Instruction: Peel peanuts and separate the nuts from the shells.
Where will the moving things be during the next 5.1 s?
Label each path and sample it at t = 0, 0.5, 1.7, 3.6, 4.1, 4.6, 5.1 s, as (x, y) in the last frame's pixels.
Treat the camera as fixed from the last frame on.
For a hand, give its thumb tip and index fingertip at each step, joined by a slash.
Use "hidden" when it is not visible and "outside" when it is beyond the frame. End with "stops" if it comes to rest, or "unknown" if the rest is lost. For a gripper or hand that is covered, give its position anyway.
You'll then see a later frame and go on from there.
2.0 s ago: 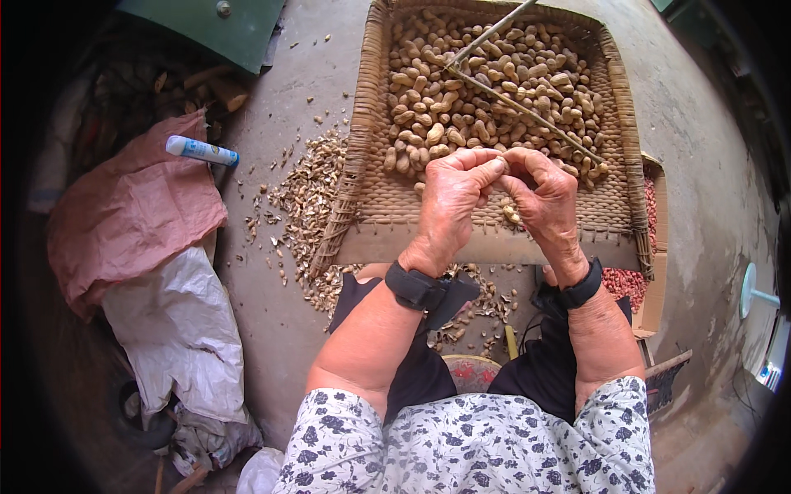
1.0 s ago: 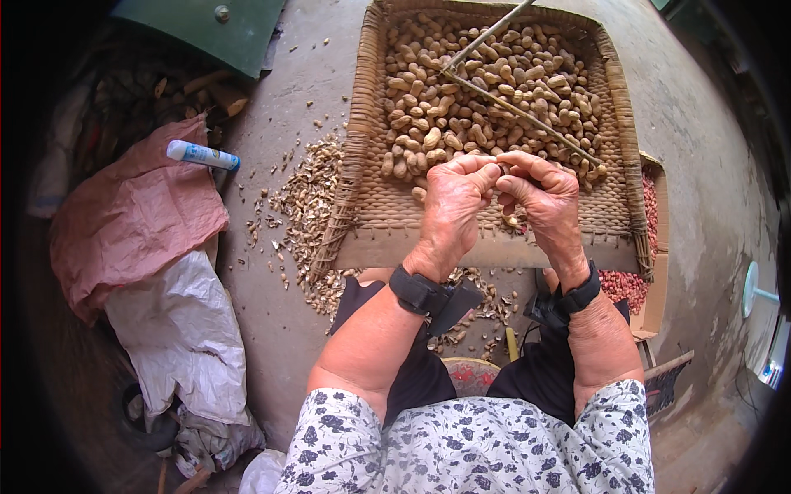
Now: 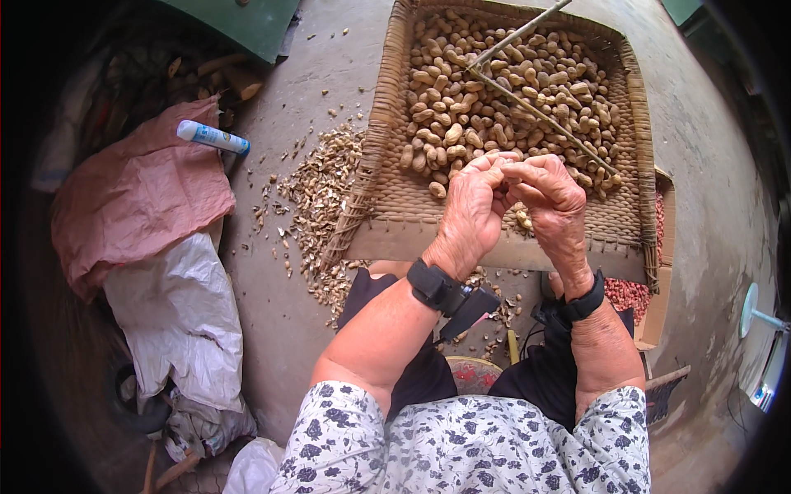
peanut pod: hidden hidden hidden (494, 163) (510, 153) (517, 148) (521, 155)
left hand: (502, 161)/(512, 155) (508, 165)/(516, 157) (452, 128)/(457, 125) (477, 144)/(483, 149) (509, 154)/(510, 150) (516, 150)/(516, 141) (519, 154)/(522, 151)
right hand: (517, 189)/(508, 167) (515, 193)/(519, 170) (514, 249)/(507, 231) (510, 168)/(504, 158) (522, 155)/(514, 152) (523, 154)/(519, 148) (522, 162)/(513, 148)

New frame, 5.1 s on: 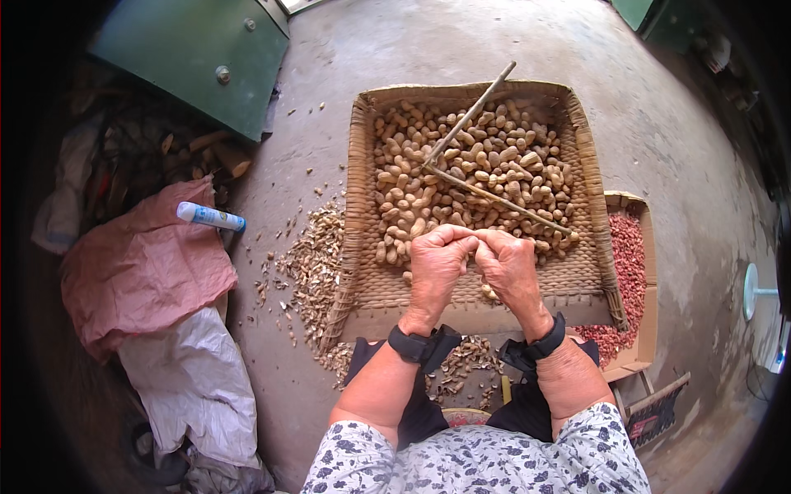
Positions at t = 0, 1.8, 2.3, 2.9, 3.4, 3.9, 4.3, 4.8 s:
peanut pod: hidden hidden hidden hidden hidden (462, 256) (465, 232) (473, 229)
left hand: (475, 239)/(477, 234) (452, 228)/(466, 230) (370, 203)/(388, 208) (365, 208)/(379, 212) (366, 206)/(381, 211) (425, 217)/(433, 221) (467, 235)/(471, 231) (472, 237)/(471, 235)
right hand: (478, 245)/(469, 233) (469, 243)/(470, 235) (448, 340)/(441, 321) (464, 264)/(458, 262) (463, 306)/(457, 298) (462, 256)/(465, 252) (471, 234)/(464, 223) (482, 229)/(472, 225)

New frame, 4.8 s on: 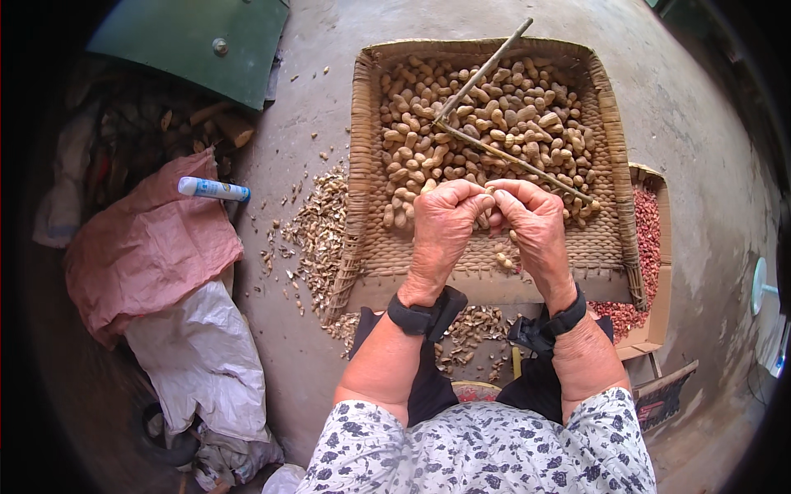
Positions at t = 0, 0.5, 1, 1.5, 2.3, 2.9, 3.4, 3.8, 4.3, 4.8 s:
peanut pod: (489, 191) (495, 200) (488, 192) (488, 198) (493, 197) (492, 194) (491, 194) (482, 199) (478, 202) (481, 209)
left hand: (489, 200)/(487, 198) (493, 207)/(493, 203) (485, 194)/(489, 199) (485, 194)/(485, 206) (481, 188)/(488, 205) (476, 182)/(483, 201) (481, 187)/(488, 204) (471, 186)/(477, 199) (467, 181)/(479, 200) (443, 173)/(458, 185)
right hand: (500, 192)/(489, 187) (497, 200)/(493, 199) (497, 197)/(490, 184) (494, 201)/(488, 188) (498, 198)/(491, 193) (505, 188)/(494, 188) (497, 193)/(487, 189) (484, 205)/(487, 192) stops

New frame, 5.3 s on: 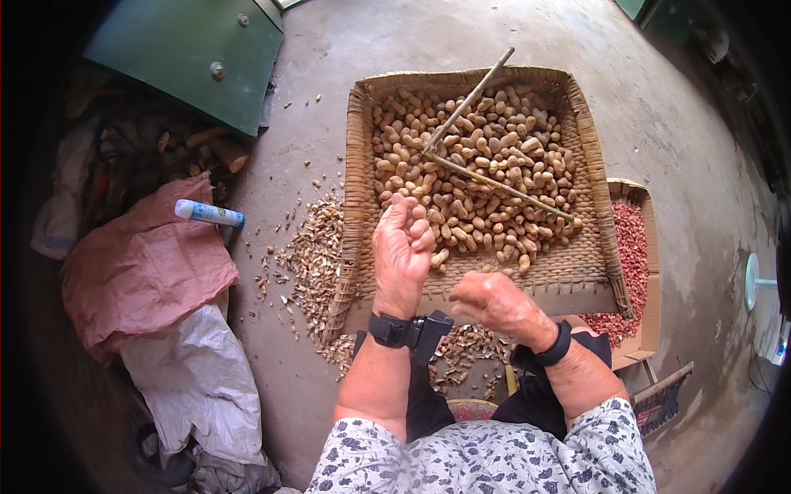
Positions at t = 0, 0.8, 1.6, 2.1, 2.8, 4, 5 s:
left hand: (397, 194)/(407, 200) (394, 191)/(403, 201) (375, 197)/(395, 215) (432, 203)/(439, 208) (472, 211)/(475, 210) (468, 215)/(474, 221) (458, 209)/(468, 205)
right hand: (454, 313)/(455, 303) (500, 252)/(500, 241) (457, 216)/(448, 208) (462, 216)/(462, 208) (480, 214)/(472, 201) (464, 233)/(463, 212) (484, 205)/(475, 207)

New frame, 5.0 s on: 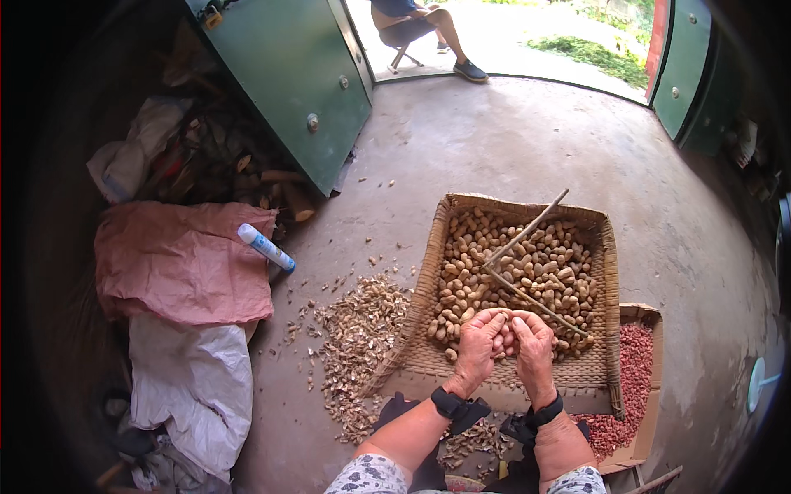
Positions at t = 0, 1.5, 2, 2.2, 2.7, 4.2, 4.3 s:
left hand: (501, 314)/(508, 313) (455, 294)/(464, 298) (432, 277)/(443, 282) (438, 283)/(447, 287) (444, 286)/(454, 293) (512, 329)/(516, 320) (511, 329)/(516, 320)
right hand: (521, 315)/(513, 315) (500, 343)/(498, 332) (525, 320)/(525, 315) (519, 334)/(518, 329) (502, 338)/(505, 330) (508, 334)/(508, 321) (508, 334)/(509, 321)

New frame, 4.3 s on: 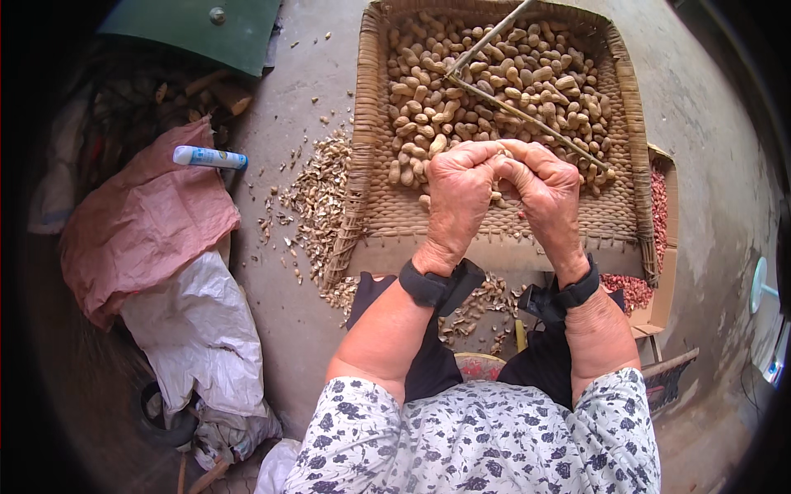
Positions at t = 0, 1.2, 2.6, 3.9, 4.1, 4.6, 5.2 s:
peanut pod: (504, 154) (510, 139) hidden hidden hidden hidden hidden
handful of red peanut kernels: hidden (492, 179) (476, 168) (578, 282) (623, 283) hidden hidden
left hand: (504, 157)/(508, 145) (492, 136)/(504, 136) (434, 126)/(484, 124) (479, 326)/(509, 296) (412, 318)/(448, 307) (373, 320)/(399, 310) (341, 312)/(361, 297)
right hand: (500, 165)/(498, 147) (523, 140)/(521, 125) (526, 142)/(498, 144) (606, 251)/(586, 252) (651, 262)/(638, 259) (685, 283)/(697, 284) (623, 265)/(613, 256)

